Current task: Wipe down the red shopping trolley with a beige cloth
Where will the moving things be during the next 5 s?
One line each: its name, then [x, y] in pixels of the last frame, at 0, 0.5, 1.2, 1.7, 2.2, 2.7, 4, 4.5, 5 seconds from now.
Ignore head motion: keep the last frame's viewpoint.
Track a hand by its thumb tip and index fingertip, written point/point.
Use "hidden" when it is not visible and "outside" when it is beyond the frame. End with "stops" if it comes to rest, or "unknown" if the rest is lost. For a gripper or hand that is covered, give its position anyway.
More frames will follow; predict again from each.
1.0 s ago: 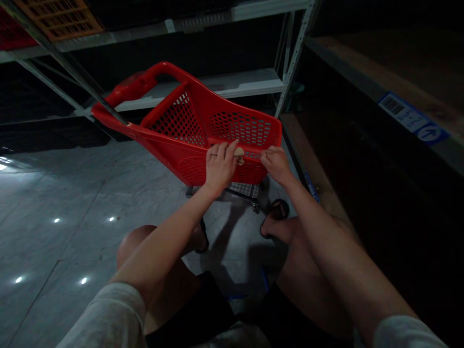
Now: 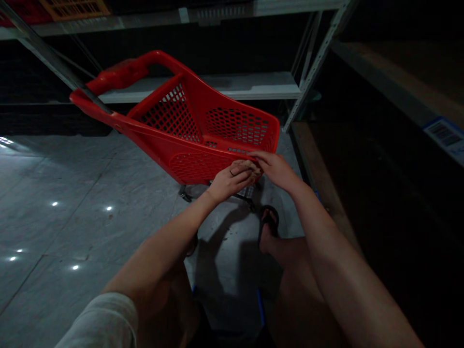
red shopping trolley: [192, 130] [194, 131] [198, 132] [194, 135] [193, 134] [192, 133] [209, 137] [211, 139] [213, 136]
beige cloth: [249, 170] [248, 180] [251, 178] [233, 181] [227, 178] [216, 164] [210, 173] [177, 157] [220, 186]
left hand: [247, 180]/[253, 180] [250, 189]/[251, 191] [242, 187]/[247, 188] [227, 188]/[232, 187] [227, 187]/[235, 187] [212, 165]/[216, 161] [206, 178]/[209, 177] [172, 160]/[176, 154] [210, 194]/[216, 194]
right hand: [256, 160]/[243, 157] [259, 158]/[246, 157] [262, 161]/[251, 162] [256, 165]/[250, 164] [237, 160]/[233, 160] [238, 159]/[235, 161] [235, 155]/[236, 155] [229, 144]/[230, 150] [221, 146]/[216, 144]

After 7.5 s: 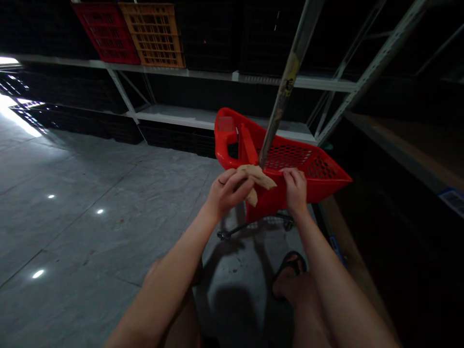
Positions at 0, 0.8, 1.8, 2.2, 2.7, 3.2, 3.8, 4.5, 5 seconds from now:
red shopping trolley: [272, 166] [276, 163] [288, 167] [285, 171] [289, 170] [294, 166] [297, 166] [299, 162] [311, 164]
beige cloth: [254, 181] [260, 175] [307, 181] [248, 149] [233, 151] [295, 174] [297, 170] [271, 162] [313, 190]
left hand: [248, 185]/[254, 185] [261, 171]/[265, 161] [303, 183]/[320, 175] [249, 152]/[258, 141] [239, 155]/[241, 142] [299, 190]/[313, 179] [298, 189]/[319, 176] [275, 182]/[289, 166] [308, 210]/[332, 202]
right hand: [285, 171]/[278, 175] [288, 167]/[293, 167] [337, 184]/[318, 183] [359, 183]/[336, 182] [351, 197]/[335, 183] [346, 200]/[332, 183] [361, 199]/[343, 185] [311, 177]/[305, 158] [342, 190]/[330, 175]

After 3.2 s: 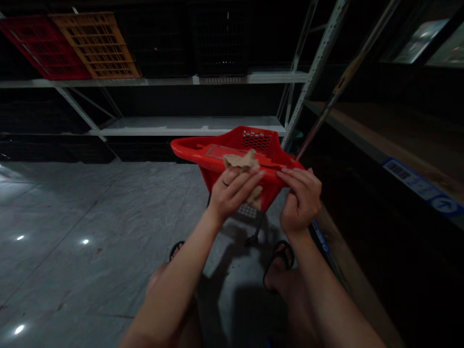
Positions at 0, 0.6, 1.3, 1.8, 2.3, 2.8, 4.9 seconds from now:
red shopping trolley: [243, 164] [247, 164] [247, 160] [258, 161] [276, 166] [294, 179] [273, 205]
beige cloth: [245, 172] [245, 168] [220, 165] [259, 187] [240, 162] [255, 175] hidden
left hand: [252, 188]/[260, 175] [251, 186]/[264, 172] [228, 184]/[236, 166] [259, 207]/[274, 196] [242, 166]/[249, 159] [254, 182]/[264, 174] unknown
right hand: [293, 190]/[277, 176] [305, 186]/[288, 175] [260, 173]/[252, 155] [286, 182]/[275, 169] [294, 186]/[281, 182] [361, 209]/[331, 208] [290, 227]/[303, 237]

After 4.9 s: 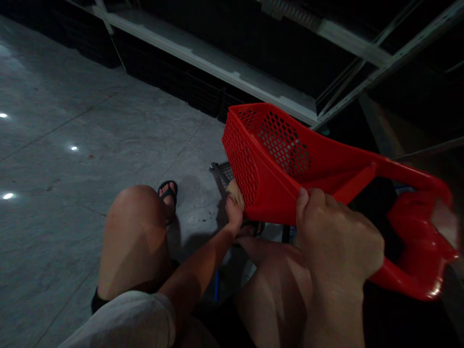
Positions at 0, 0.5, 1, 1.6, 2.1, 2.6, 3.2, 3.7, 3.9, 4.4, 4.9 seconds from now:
red shopping trolley: [297, 174] [301, 176] [307, 175] [285, 173] [266, 168] [257, 161] [258, 167] [258, 166] [259, 164] [258, 166] [256, 169]
beige cloth: hidden [246, 177] [255, 148] [254, 170] [234, 195] [211, 199] [230, 178] [227, 184] [239, 188] [217, 179] [186, 172]
right hand: [308, 197]/[311, 211] [307, 198]/[309, 208] [309, 200]/[309, 209] [316, 209]/[316, 215] [288, 185]/[288, 191] [254, 179]/[254, 176] [258, 186]/[255, 183] [259, 190]/[255, 184] [259, 192]/[256, 185] [258, 191]/[253, 183] [262, 200]/[255, 184]

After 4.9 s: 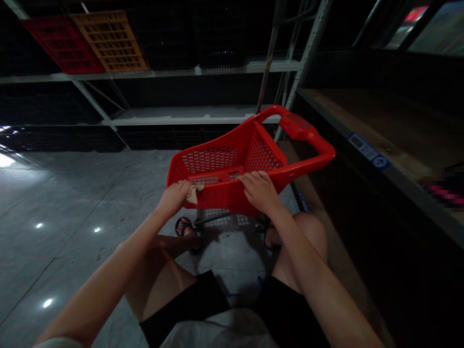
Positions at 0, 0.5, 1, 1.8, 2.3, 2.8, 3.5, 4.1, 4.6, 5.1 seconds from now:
red shopping trolley: [233, 169] [232, 170] [235, 171] [236, 167] [241, 161] [237, 150] [237, 148] [239, 138] stops
beige cloth: [194, 192] [277, 176] [235, 187] [207, 205] [181, 191] [228, 205] [204, 168] [207, 166] [209, 164] [217, 174]
left hand: [188, 193]/[192, 190] [269, 176]/[276, 169] [229, 186]/[234, 179] [199, 204]/[200, 203] [181, 195]/[183, 184] [231, 204]/[219, 190] [216, 178]/[213, 169] unknown
right hand: [246, 186]/[238, 179] [304, 162]/[296, 163] [306, 162]/[297, 163] [215, 188]/[219, 193] [226, 183]/[229, 189] [212, 182]/[212, 177] [222, 173]/[220, 168] [223, 163]/[222, 162] [223, 161]/[222, 161] [220, 159]/[222, 163]

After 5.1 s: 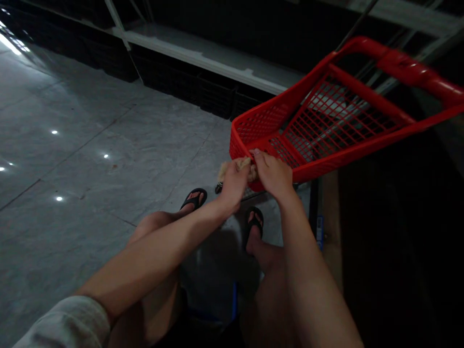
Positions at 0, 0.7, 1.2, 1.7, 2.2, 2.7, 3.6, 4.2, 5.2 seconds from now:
red shopping trolley: [304, 126] [315, 137] [308, 140] [306, 139] [302, 138] [306, 135] [295, 128] [294, 133] [259, 219]
beige cloth: [239, 170] [337, 173] [275, 189] [325, 172] [273, 188] [283, 181] [318, 183] [290, 199] hidden
left hand: [249, 158]/[250, 155] [284, 189]/[289, 180] [269, 179]/[265, 172] [267, 181]/[265, 176] [265, 180]/[260, 174] [247, 177]/[245, 171] [252, 181]/[246, 171] [245, 184]/[238, 182] [198, 328]/[189, 304]
right hand: [255, 150]/[252, 155] [349, 185]/[356, 171] [269, 194]/[276, 186] [328, 175]/[337, 171] [256, 193]/[262, 189] [278, 185]/[283, 183] [301, 194]/[304, 188] [287, 207]/[279, 195] unknown

